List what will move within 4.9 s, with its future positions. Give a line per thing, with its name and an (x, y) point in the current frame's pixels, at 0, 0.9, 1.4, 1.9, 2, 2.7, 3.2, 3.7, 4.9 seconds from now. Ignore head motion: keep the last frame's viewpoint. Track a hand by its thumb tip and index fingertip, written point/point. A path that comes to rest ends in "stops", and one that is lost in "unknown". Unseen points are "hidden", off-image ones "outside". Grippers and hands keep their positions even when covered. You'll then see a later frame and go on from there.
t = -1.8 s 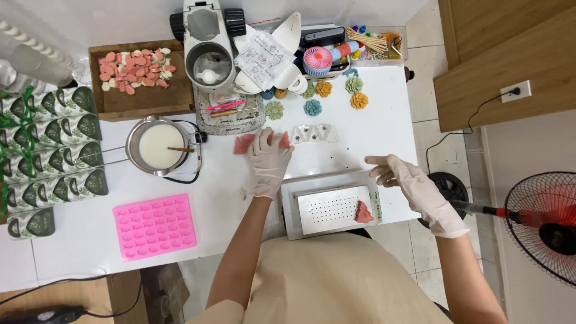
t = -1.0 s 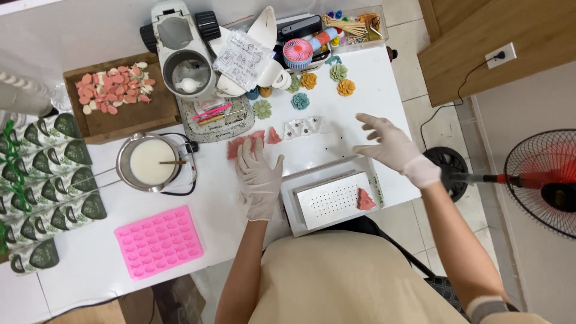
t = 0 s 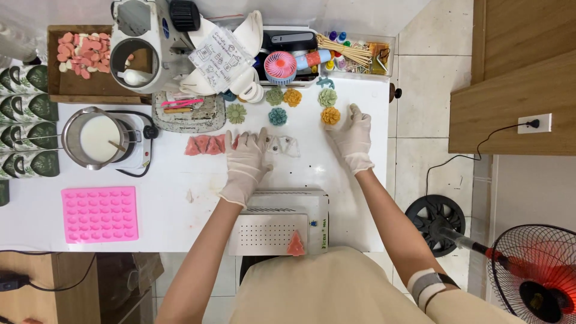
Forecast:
orange wax flower: (330, 115) (380, 99) (373, 103) stops
orange wax flower: (292, 97) (292, 97) (293, 99) (372, 123) stops
small orange wax flower: (242, 101) (242, 101) (242, 101) (242, 101) (242, 101) (239, 99) (301, 120) (358, 102) (356, 102)
green wax succulent: (327, 97) (327, 97) (327, 97) (327, 97) (327, 97) (327, 97) (327, 97) (327, 97) (348, 118)
left hand: (271, 167)/(263, 128) (274, 195)/(256, 162) (270, 202)/(252, 173) (273, 205)/(258, 175) (274, 203)/(259, 174) (254, 215)/(237, 188) (251, 221)/(234, 194) (270, 213)/(256, 184) (271, 221)/(260, 193)
right hand: (324, 128)/(351, 105) (356, 108)/(388, 88) (289, 105)/(302, 91) (363, 124)/(381, 120) (363, 125)/(380, 118) (238, 102)/(256, 95) (304, 126)/(314, 122) (356, 107)/(369, 99) (338, 126)/(357, 110)

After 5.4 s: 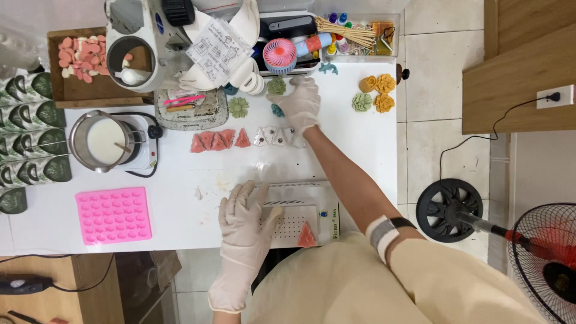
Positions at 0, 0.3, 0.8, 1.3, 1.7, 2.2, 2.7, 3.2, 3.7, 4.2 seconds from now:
green wax succulent: (276, 86) (293, 87) (346, 87) (348, 81) stops
green wax succulent: (238, 107) (238, 107) (238, 107) (238, 107) (241, 103) (340, 108) (345, 100) stops
teal wax succulent: (277, 110) (277, 110) (277, 110) (277, 110) (277, 110) (277, 110) (280, 104) (326, 103) stops
left hand: (280, 213)/(264, 186) (270, 217)/(257, 191) (282, 211)/(268, 184) (278, 217)/(264, 192) (269, 225)/(254, 204) (274, 214)/(260, 187) (270, 213)/(256, 188) (280, 201)/(268, 177) (270, 207)/(257, 184) (266, 212)/(252, 191)
right hand: (270, 96)/(293, 80) (291, 93)/(305, 85) (342, 95)/(357, 85) (262, 123)/(262, 102) (243, 114)/(248, 95) (339, 122)/(342, 96) (290, 115)/(276, 90) (326, 114)/(326, 88) (327, 116)/(329, 93) (252, 103)/(260, 89)

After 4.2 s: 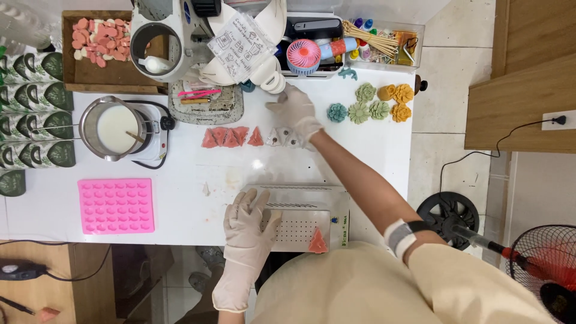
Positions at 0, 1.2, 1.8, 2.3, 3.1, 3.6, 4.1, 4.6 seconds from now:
dark blue wax flower: (248, 86) (354, 95) stops
small teal wax figure: (347, 73) (347, 73) (350, 73) (340, 86) (341, 93) (345, 88) stops
left hand: (277, 217)/(265, 195) (289, 220)/(276, 198) (286, 219)/(274, 196) (288, 218)/(275, 197) (290, 220)/(273, 199) (291, 230)/(277, 207) (324, 244)/(329, 209) (328, 235)/(329, 210)
right hand: (268, 104)/(276, 91) (351, 104)/(352, 87) (357, 79)/(358, 71) (346, 83)/(341, 78) (356, 100)/(346, 83) (364, 105)/(358, 80) (346, 237)/(348, 210) (321, 251)/(335, 223)

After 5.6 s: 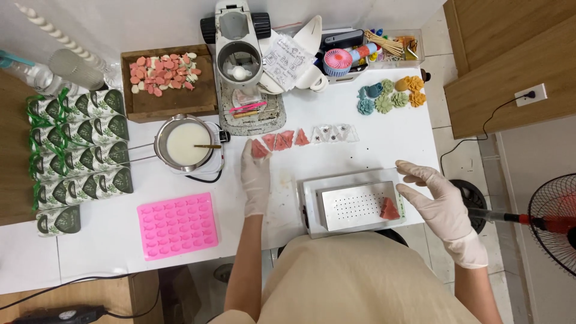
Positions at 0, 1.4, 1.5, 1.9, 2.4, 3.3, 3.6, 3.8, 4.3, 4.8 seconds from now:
pink wax tree: (258, 150) (422, 159) (416, 159) (400, 163) (408, 157) (390, 166) (390, 165) (390, 164) (430, 164) (404, 169)
clear plastic tree mold: (258, 150) (422, 159) (416, 159) (400, 163) (408, 157) (390, 166) (390, 165) (390, 164) (430, 164) (404, 169)
left hand: (273, 156)/(252, 140) (403, 170)/(398, 150) (398, 167)/(394, 150) (385, 162)/(379, 152) (373, 153)/(378, 150) (377, 174)/(371, 163) (378, 176)/(371, 165) (381, 173)/(374, 165) (352, 155)/(376, 157) (378, 161)/(383, 151)
right hand: (399, 191)/(401, 166) (418, 171)/(408, 158) (414, 169)/(403, 159) (401, 164)/(388, 164) (403, 169)/(404, 151) (402, 174)/(394, 163) (398, 174)/(394, 161) (397, 170)/(394, 157) (406, 186)/(417, 154) (392, 187)/(403, 159)

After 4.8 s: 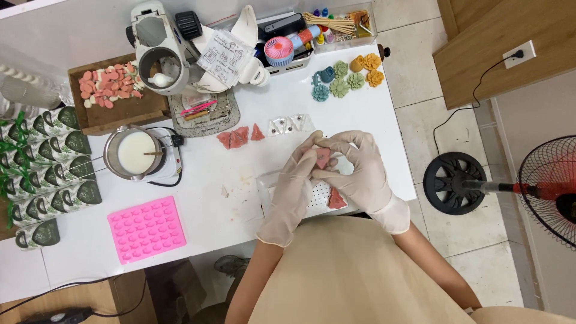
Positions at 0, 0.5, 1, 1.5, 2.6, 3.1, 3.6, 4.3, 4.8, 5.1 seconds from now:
pink wax tree: (322, 157) (313, 157) (311, 159) (311, 160) (310, 163) (317, 167) (325, 159) (321, 160) (299, 178) (308, 192)
clear plastic tree mold: (322, 157) (314, 157) (311, 159) (311, 160) (310, 162) (316, 166) (325, 158) (331, 154) (348, 132) (360, 141)
left hand: (307, 150)/(319, 138) (315, 168)/(308, 149) (314, 168)/(306, 152) (313, 171)/(305, 152) (309, 177)/(305, 156) (305, 165)/(306, 160) (311, 166)/(318, 172) (310, 166)/(320, 162) (304, 183)/(298, 184) (316, 201)/(309, 171)
right hand: (317, 175)/(325, 147) (322, 168)/(320, 156) (321, 168)/(321, 157) (323, 168)/(320, 155) (319, 167)/(321, 159) (317, 185)/(310, 150) (329, 176)/(316, 142) (329, 176)/(326, 137) (367, 133)/(346, 122) (376, 134)/(358, 132)

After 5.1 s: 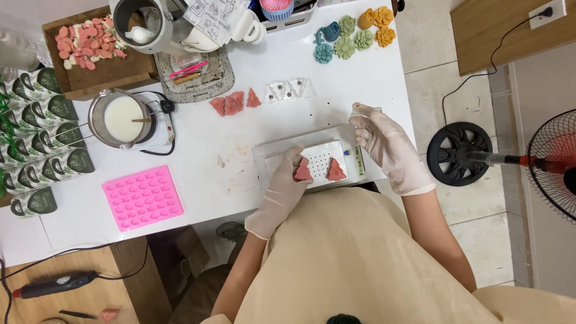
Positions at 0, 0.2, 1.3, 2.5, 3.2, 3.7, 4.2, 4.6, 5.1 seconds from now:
pink wax tree: (302, 170) (307, 169) (321, 165) (320, 168) (320, 168) (320, 168) (320, 168) hidden hidden
clear plastic tree mold: (359, 118) (358, 121) (352, 120) (334, 85) (313, 86) (306, 88) stops
pink wax tree in clear mold: (218, 105) (218, 105) (218, 105) (218, 105) (218, 105) (214, 111) (249, 121) (314, 140) (344, 127)
left hand: (310, 180)/(303, 149) (304, 178)/(310, 154) (316, 173)/(334, 139) (279, 173)/(256, 137) (232, 130)/(200, 107) (226, 122)/(206, 104) (262, 139)/(242, 107) (318, 172)/(310, 119) (337, 132)/(335, 111)
right hand: (377, 110)/(358, 108) (374, 118)/(361, 113) (355, 118)/(353, 115) (335, 83)/(338, 78) (318, 83)/(324, 79) (317, 83)/(326, 71) (266, 124)/(261, 112) (326, 143)/(314, 134) (349, 136)/(345, 119)

